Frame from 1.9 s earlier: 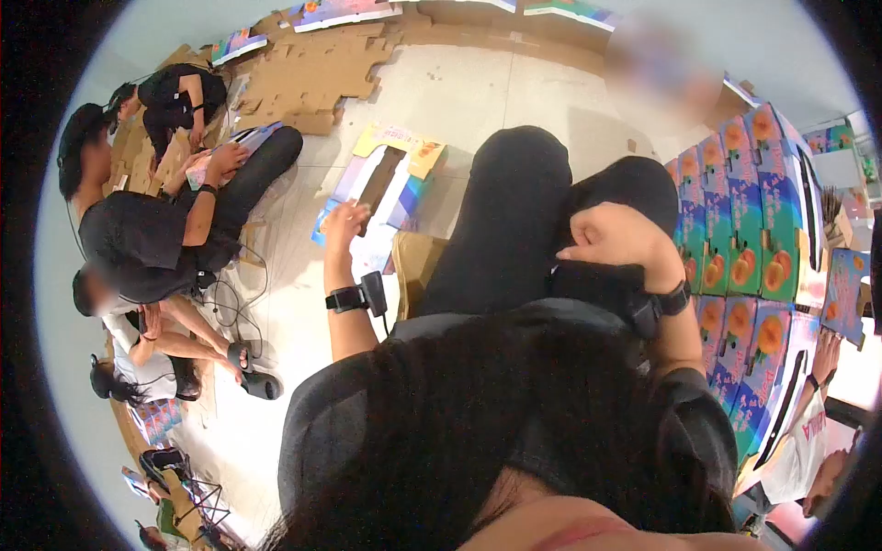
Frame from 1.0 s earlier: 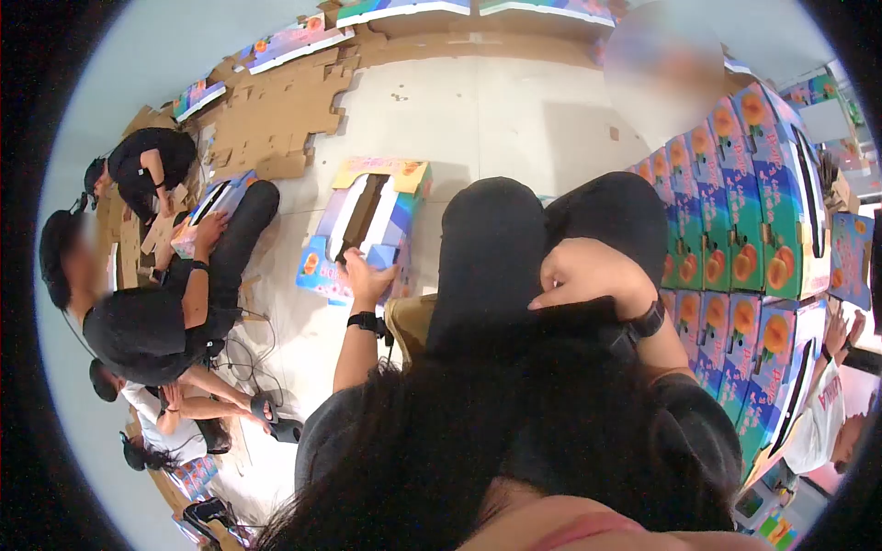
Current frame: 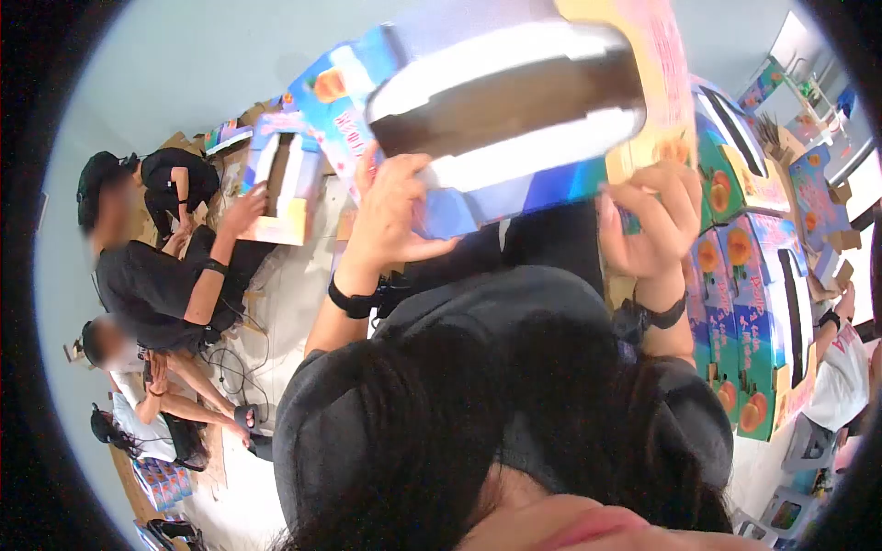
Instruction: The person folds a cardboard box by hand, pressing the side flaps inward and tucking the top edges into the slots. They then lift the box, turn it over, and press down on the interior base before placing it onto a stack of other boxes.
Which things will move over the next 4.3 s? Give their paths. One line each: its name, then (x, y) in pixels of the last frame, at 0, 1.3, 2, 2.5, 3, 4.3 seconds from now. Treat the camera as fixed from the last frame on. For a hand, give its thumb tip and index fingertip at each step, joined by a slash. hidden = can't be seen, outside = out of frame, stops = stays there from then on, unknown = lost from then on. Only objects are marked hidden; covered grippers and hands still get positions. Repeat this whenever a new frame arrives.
colorful peach-print cardboard box: (507, 110) (522, 156) (525, 161) (529, 173) (527, 174) (532, 163)
left hand: (452, 233)/(419, 201) (531, 237)/(524, 194) (482, 239)/(534, 219) (451, 210)/(485, 149) (455, 210)/(487, 156) (461, 183)/(514, 162)
right hand: (599, 199)/(613, 190) (624, 181)/(632, 147) (662, 166)/(653, 143) (666, 185)/(656, 159) (668, 193)/(658, 165) (677, 165)/(661, 144)

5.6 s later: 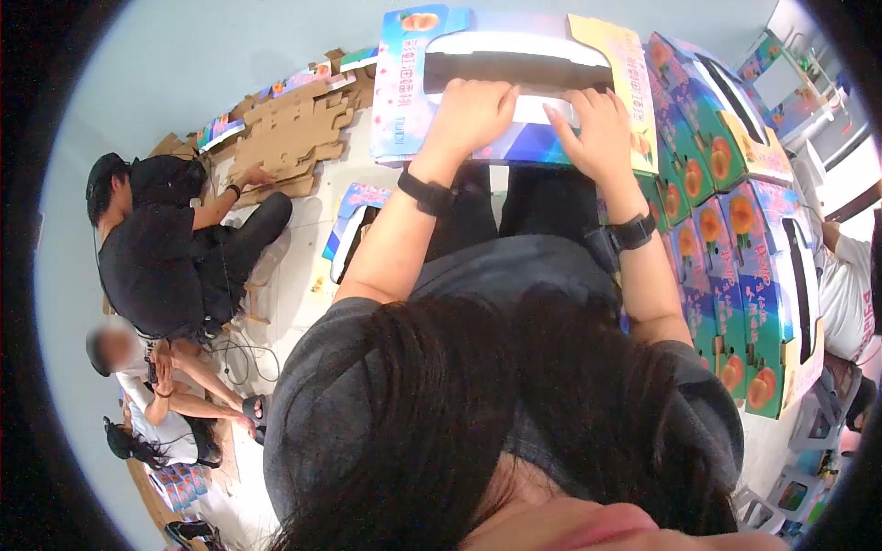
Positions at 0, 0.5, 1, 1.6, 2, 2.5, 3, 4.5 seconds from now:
colorful peach-print cardboard box: (515, 85) (517, 86) (519, 98) (521, 101) (530, 97) (534, 96) (554, 114) (504, 107)
left hand: (516, 92)/(500, 102) (519, 94)/(503, 104) (525, 113)/(514, 120) (551, 154)/(542, 119) (466, 170)/(424, 128) (425, 183)/(400, 163) (442, 211)/(408, 158) (387, 167)/(353, 143)
right hand: (548, 113)/(568, 99) (547, 113)/(568, 99) (559, 122)/(574, 110) (564, 132)/(579, 116) (578, 130)/(589, 116) (584, 137)/(594, 122) (599, 167)/(615, 142) (633, 163)/(661, 132)

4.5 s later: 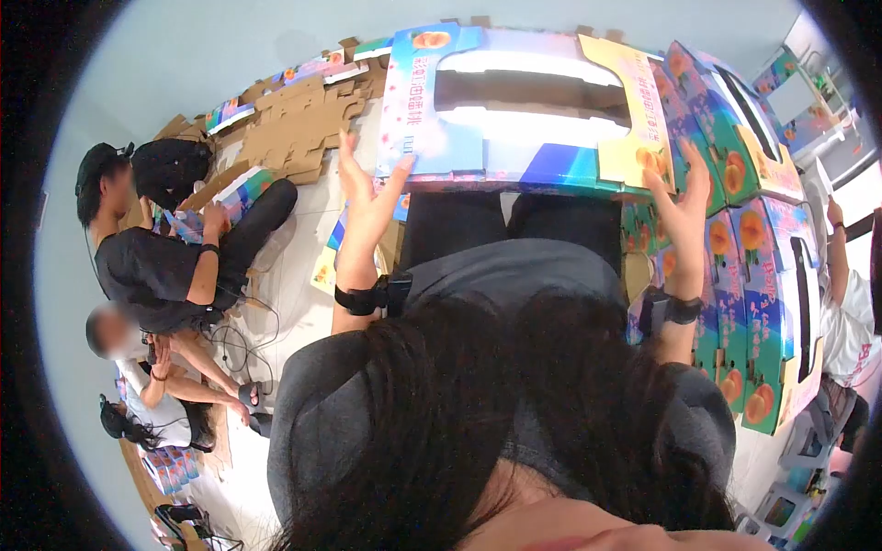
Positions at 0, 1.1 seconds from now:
left hand: (403, 160)/(368, 133) (483, 219)/(465, 146)
right hand: (650, 173)/(679, 144) (558, 153)/(592, 106)

